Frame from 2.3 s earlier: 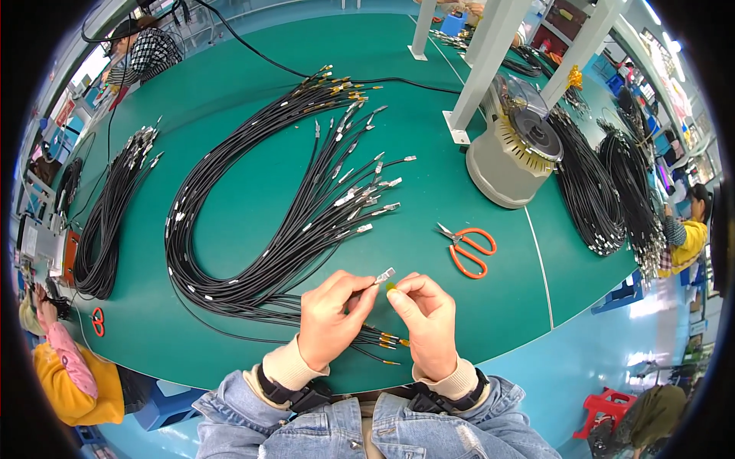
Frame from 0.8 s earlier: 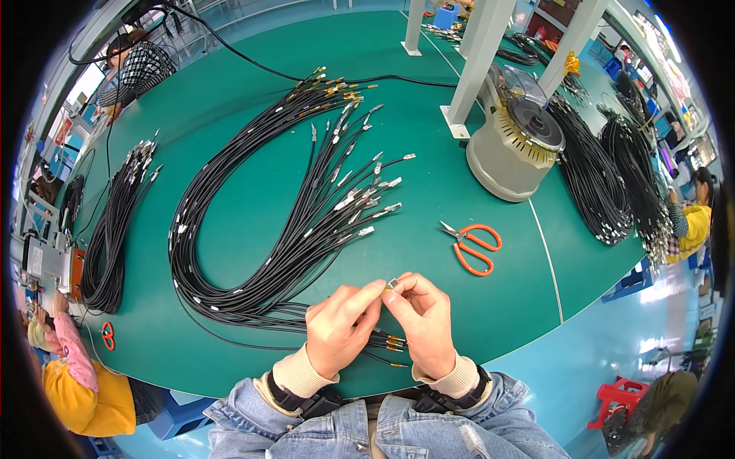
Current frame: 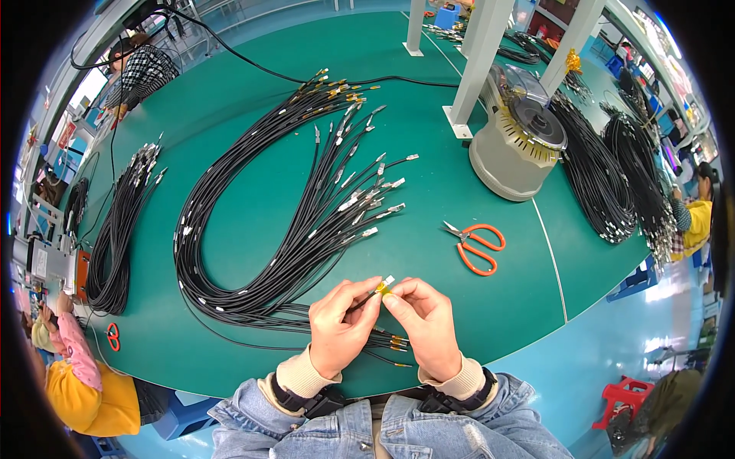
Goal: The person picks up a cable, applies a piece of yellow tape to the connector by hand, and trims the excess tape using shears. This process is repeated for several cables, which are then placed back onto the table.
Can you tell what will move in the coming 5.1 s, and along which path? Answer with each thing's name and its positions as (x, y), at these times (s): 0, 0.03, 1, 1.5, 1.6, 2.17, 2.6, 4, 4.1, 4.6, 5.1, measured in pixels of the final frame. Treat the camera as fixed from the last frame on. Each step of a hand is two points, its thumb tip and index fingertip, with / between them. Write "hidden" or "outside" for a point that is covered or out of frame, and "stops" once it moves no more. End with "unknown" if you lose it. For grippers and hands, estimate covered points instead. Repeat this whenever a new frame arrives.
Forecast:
black cable with metal connector: (387, 281) (387, 281) (381, 280) (381, 282) (381, 281) (384, 290) (392, 301) (444, 339) stops
piece of yellow tape: (382, 289) (383, 289) (376, 288) (371, 289) (373, 289) (366, 313) (359, 342) (332, 399) stops
black cable with metal connector: hidden hidden hidden hidden hidden hidden hidden (366, 241) (366, 241) (369, 252) (332, 318)
left hand: (375, 296)/(376, 280) (375, 296)/(376, 281) (368, 293)/(370, 297) (364, 292)/(366, 298) (366, 292)/(367, 299) (364, 307)/(370, 318) (373, 324)/(381, 326) (283, 281)/(276, 279) (280, 280)/(273, 278) (293, 303)/(283, 302) (311, 337)/(308, 336)
right hand: (388, 300)/(388, 296) (389, 299)/(388, 297) (384, 297)/(383, 298) (379, 295)/(379, 288) (377, 294)/(378, 286) (383, 301)/(376, 292) (388, 320)/(380, 315) (398, 343)/(395, 333) (397, 343)/(394, 332) (393, 346)/(391, 336) (334, 316)/(330, 310)

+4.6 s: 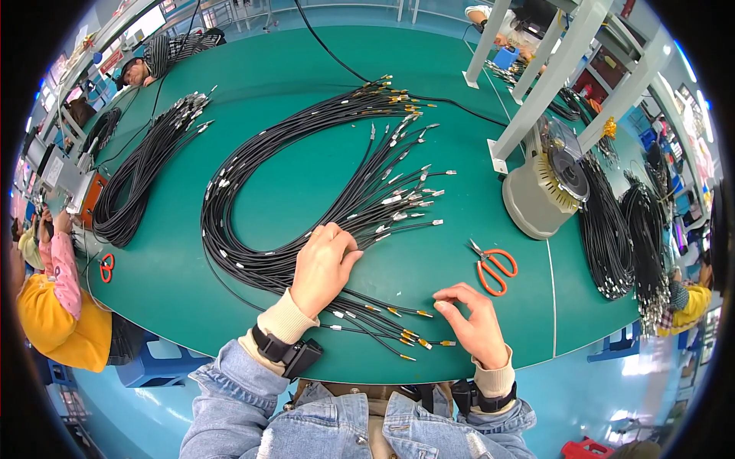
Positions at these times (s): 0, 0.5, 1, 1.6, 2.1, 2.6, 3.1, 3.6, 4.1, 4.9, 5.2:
black cable with metal connector: (438, 223) (393, 271) (415, 258) (441, 250) (405, 246) (391, 248) (393, 247) (396, 247) (404, 248) (399, 243) (401, 241)
piece of yellow tape: hidden hidden hidden (592, 193) (556, 202) (386, 251) (388, 250) (391, 250) (401, 251) (395, 249) (396, 247)
left hand: (354, 254)/(348, 249) (370, 285)/(365, 284) (399, 266)/(397, 264) (422, 262)/(419, 256) (395, 257)/(392, 254) (378, 259)/(378, 256) (381, 258)/(381, 256) (384, 259)/(383, 256) (387, 259)/(391, 246) (389, 256)/(389, 244) (389, 253)/(387, 249)
right hand: (440, 306)/(439, 298) (402, 266)/(396, 262) (449, 247)/(438, 248) (599, 194)/(594, 195) (561, 205)/(557, 207) (389, 257)/(390, 259) (391, 254)/(392, 257) (392, 255)/(394, 256) (397, 255)/(400, 257) (402, 256)/(400, 256) (404, 254)/(402, 255)

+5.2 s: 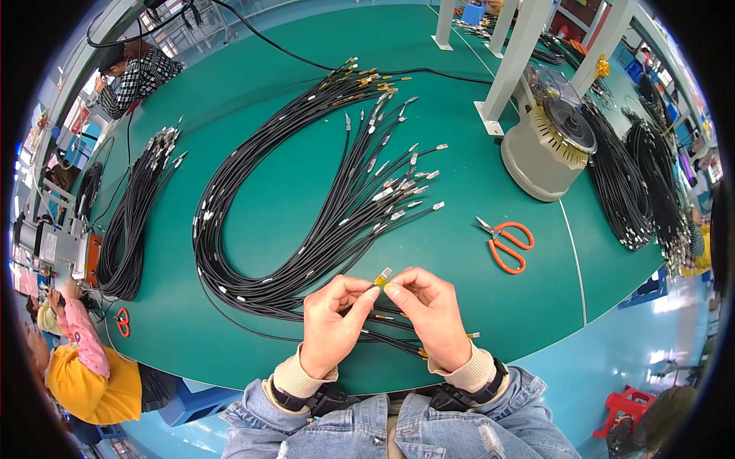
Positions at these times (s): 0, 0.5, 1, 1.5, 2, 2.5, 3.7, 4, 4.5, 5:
black cable with metal connector: (385, 274) (385, 283) (389, 285) (376, 319) (401, 313) (411, 326) hidden hidden hidden hidden
piece of yellow tape: (380, 281) (379, 287) (383, 290) (372, 324) (399, 315) (408, 328) hidden hidden hidden hidden
black cable with metal connector: hidden hidden hidden hidden hidden hidden (446, 218) (468, 222) (519, 258) (552, 287)
left hand: (373, 290)/(369, 285) (368, 291)/(371, 299) (367, 293)/(375, 308) (366, 316)/(366, 343) (394, 315)/(400, 321) (390, 314)/(389, 300) (397, 322)/(386, 317) (442, 318)/(437, 311) (454, 292)/(455, 282) (534, 296)/(534, 291)
right hand: (390, 289)/(389, 290) (386, 292)/(384, 292) (386, 295)/(384, 293) (379, 323)/(371, 314) (412, 308)/(401, 306) (421, 324)/(417, 317) (462, 264)/(451, 241) (469, 230)/(457, 207) (528, 246)/(508, 243) (624, 211)/(617, 202)

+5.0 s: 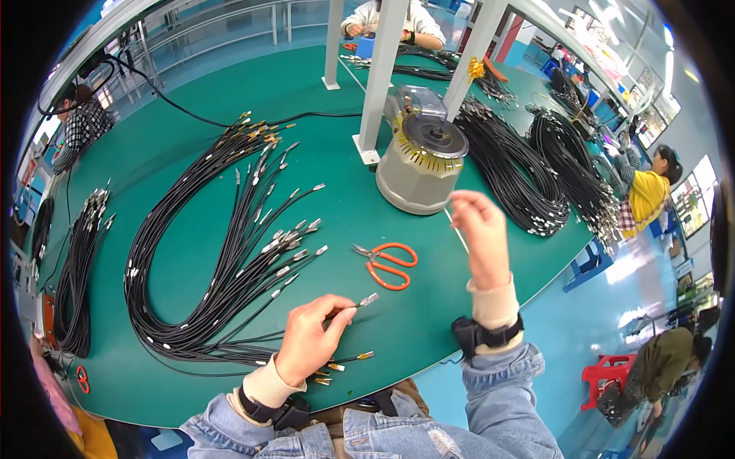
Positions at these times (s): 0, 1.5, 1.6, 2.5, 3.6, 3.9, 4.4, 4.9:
black cable with metal connector: (369, 299) (351, 302) (351, 302) (358, 297) (362, 295) (360, 294) (357, 297) (358, 300)
right hand: (452, 205)/(445, 199) (347, 317)/(349, 314) (347, 315)/(349, 313) (354, 309)/(355, 311) (369, 318)/(361, 309) (366, 312)/(362, 310) (360, 311)/(359, 310) (356, 310)/(353, 310)

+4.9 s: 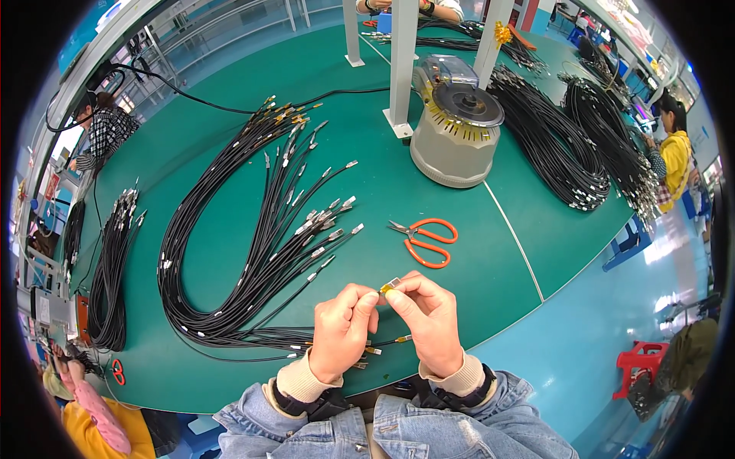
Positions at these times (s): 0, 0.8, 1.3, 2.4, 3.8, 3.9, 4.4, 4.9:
black cable with metal connector: (393, 283) (383, 283) (392, 297) (331, 314) hidden hidden hidden (408, 305)
piece of yellow tape: (386, 289) (378, 289) (387, 300) hidden hidden hidden hidden (404, 307)
black cable with metal connector: hidden hidden hidden hidden (301, 317) (298, 320) (321, 308) (322, 294)
left hand: (373, 294)/(378, 303) (357, 295)/(370, 313) (365, 312)/(374, 319) (286, 342)/(278, 336) (277, 333)/(272, 326) (278, 330)/(273, 322) (310, 325)/(309, 317) (311, 307)/(310, 302)
right hand: (391, 295)/(388, 295) (381, 287)/(374, 283) (373, 306)/(366, 305) (294, 336)/(290, 328) (306, 317)/(302, 302) (305, 316)/(301, 302) (329, 304)/(323, 288) (453, 167)/(450, 162)

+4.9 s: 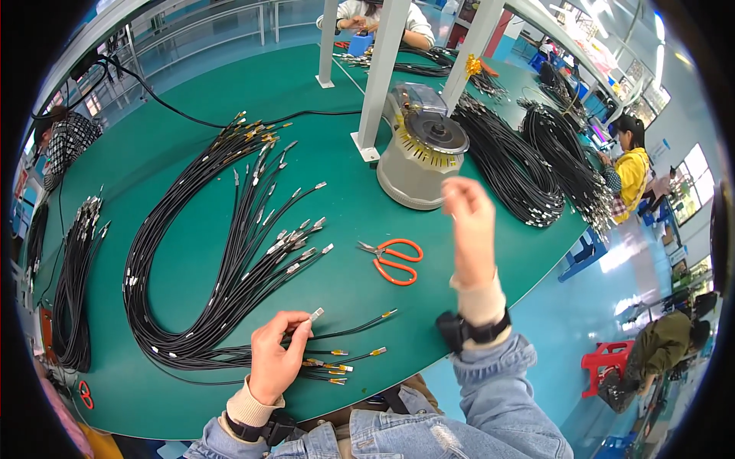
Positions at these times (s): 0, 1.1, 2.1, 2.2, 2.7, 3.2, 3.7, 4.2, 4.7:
black cable with metal connector: (317, 313) (283, 322) (285, 322) (285, 323) (277, 321) (281, 319) (283, 321) (285, 324) (283, 331)
piece of yellow tape: hidden (296, 320) (281, 327) (281, 327) (277, 328) (279, 325) (279, 326) (281, 328) (279, 336)
left hand: (306, 327)/(305, 322) (276, 335)/(271, 329) (275, 336)/(270, 331) (275, 337)/(270, 330) (270, 332)/(267, 322) (273, 331)/(268, 325) (272, 330)/(271, 331) (270, 331)/(271, 335) (270, 336)/(277, 347)
right hand: (439, 194)/(436, 189) (301, 324)/(301, 324) (284, 334)/(285, 333) (283, 333)/(285, 333) (288, 337)/(286, 332) (284, 335)/(284, 333) stops

